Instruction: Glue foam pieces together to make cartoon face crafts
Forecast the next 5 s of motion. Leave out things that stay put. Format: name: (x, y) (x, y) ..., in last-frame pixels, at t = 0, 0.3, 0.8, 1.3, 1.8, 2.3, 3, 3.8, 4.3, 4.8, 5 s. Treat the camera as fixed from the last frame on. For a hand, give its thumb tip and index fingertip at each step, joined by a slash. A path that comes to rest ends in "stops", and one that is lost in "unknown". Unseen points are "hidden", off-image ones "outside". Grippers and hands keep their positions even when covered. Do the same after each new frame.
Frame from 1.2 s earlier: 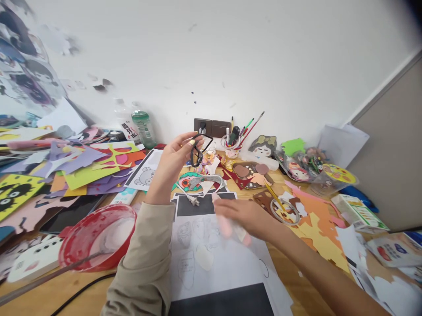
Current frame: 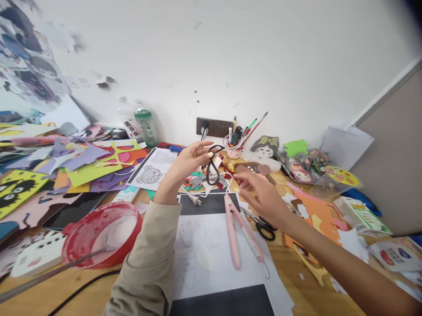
black power cord: (212, 166) (206, 168) (215, 166) (214, 162) (227, 158) (232, 155) (217, 159) (206, 161) (211, 159) (204, 156) (201, 159)
white power cord with plug: (206, 176) (202, 179) (205, 174) (205, 173) (204, 174) (203, 174) (200, 163) (200, 161) (201, 160) (203, 155) (205, 153)
left hand: (216, 154)/(216, 143) (215, 155)/(220, 147) (206, 156)/(204, 154) (205, 164)/(201, 163) unknown
right hand: (239, 189)/(233, 179) (215, 168)/(215, 165) (222, 167)/(222, 171) (230, 170)/(227, 167) (255, 162)/(251, 162) (262, 160)/(260, 159) (238, 165)/(240, 167) (224, 167)/(229, 168) (234, 162)/(231, 158) (217, 159)/(217, 150) (216, 159)/(214, 148)

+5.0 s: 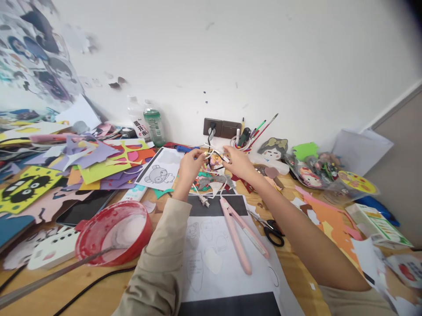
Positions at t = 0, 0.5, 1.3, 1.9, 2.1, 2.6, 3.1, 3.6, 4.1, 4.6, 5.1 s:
black power cord: (214, 162) (221, 191) stops
white power cord with plug: (214, 154) (214, 155) (218, 145) (216, 143) (215, 144) (209, 156) (206, 158) (204, 168) (211, 165) stops
left hand: (208, 153)/(205, 154) (208, 158)/(204, 157) (200, 162)/(195, 161) (200, 162)/(195, 161) (203, 159)/(198, 158) (204, 152)/(200, 153) (206, 147)/(205, 145) (207, 160)/(204, 162) (207, 165)/(205, 166) (212, 165)/(209, 166) (215, 169)/(210, 169)
right hand: (224, 161)/(223, 149) (224, 155)/(224, 162) (232, 140)/(233, 147) (232, 138)/(233, 139) (225, 140)/(224, 140) (215, 164)/(213, 166) (195, 182)/(197, 179) (202, 172)/(201, 181) (211, 166)/(211, 173) (223, 158)/(220, 157) (218, 164)/(216, 164)

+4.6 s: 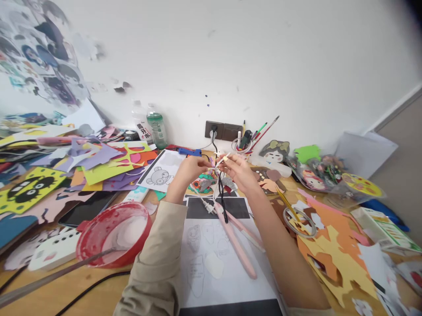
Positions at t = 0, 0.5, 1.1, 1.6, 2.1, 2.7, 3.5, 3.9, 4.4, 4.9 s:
white power cord with plug: (218, 164) (215, 165) (214, 170) (213, 166) (211, 166) (212, 171) (202, 211) stops
pink Hello Kitty foam face: (313, 181) (313, 181) (313, 181) (311, 177) (301, 172) (281, 162) (261, 210) (253, 214) (249, 186) (248, 181)
left hand: (214, 167)/(210, 167) (216, 171)/(211, 171) (216, 169)/(211, 170) (213, 172)/(207, 172) (211, 173)/(205, 172) (214, 168)/(209, 170) (233, 190)/(251, 170) (231, 196)/(259, 172) (236, 155)/(251, 158) (241, 202)/(260, 156)
right hand: (224, 159)/(221, 159) (219, 165)/(218, 166) (217, 189)/(223, 191) (296, 172)/(302, 170) unknown

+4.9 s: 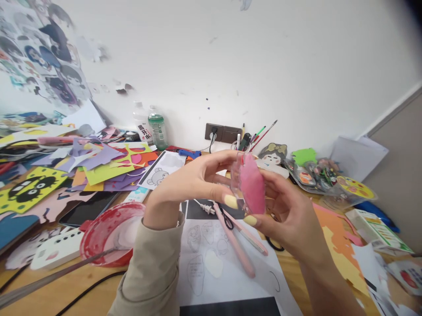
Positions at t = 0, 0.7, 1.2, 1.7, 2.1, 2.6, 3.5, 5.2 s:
pink Hello Kitty foam face: hidden (248, 185) (249, 185) (249, 184) (249, 188) (252, 189) (223, 187) (303, 182)
left hand: (243, 202)/(260, 160) (250, 217)/(264, 163) (258, 212)/(251, 164) (253, 188)/(243, 162) (244, 174)/(235, 165) (245, 166)/(234, 169) (226, 163)/(227, 165) (225, 165)/(217, 170)
right hand: (242, 217)/(249, 173) (244, 217)/(254, 170) (249, 208)/(251, 166) (275, 199)/(238, 175) (282, 197)/(233, 174) (278, 205)/(243, 178) (246, 207)/(227, 202) (304, 179)/(307, 177)

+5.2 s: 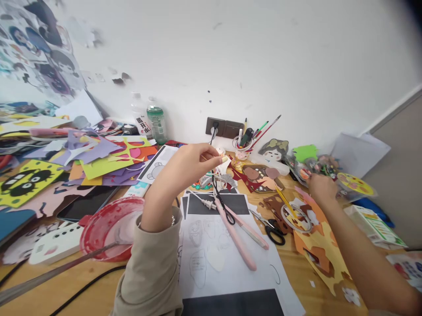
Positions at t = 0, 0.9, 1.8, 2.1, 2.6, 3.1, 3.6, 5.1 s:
pink Hello Kitty foam face: (310, 177) (302, 171) (304, 176) stops
green-backed foam character in clear plastic: hidden hidden hidden (299, 162) (254, 169) (245, 170) (246, 168) (238, 194)
left hand: (231, 159)/(221, 164) (219, 155)/(217, 160) (217, 155)/(216, 158) (220, 157)/(216, 162) (244, 168)/(242, 169) (238, 165)/(232, 171) (232, 159)/(227, 171) (241, 164)/(219, 180)
right hand: (306, 174)/(308, 173) (301, 168)/(304, 166) (287, 156)/(291, 153) (299, 158)/(303, 157) (267, 176)/(268, 162) (258, 184)/(257, 171) (251, 193)/(262, 174) (264, 193)/(257, 211)

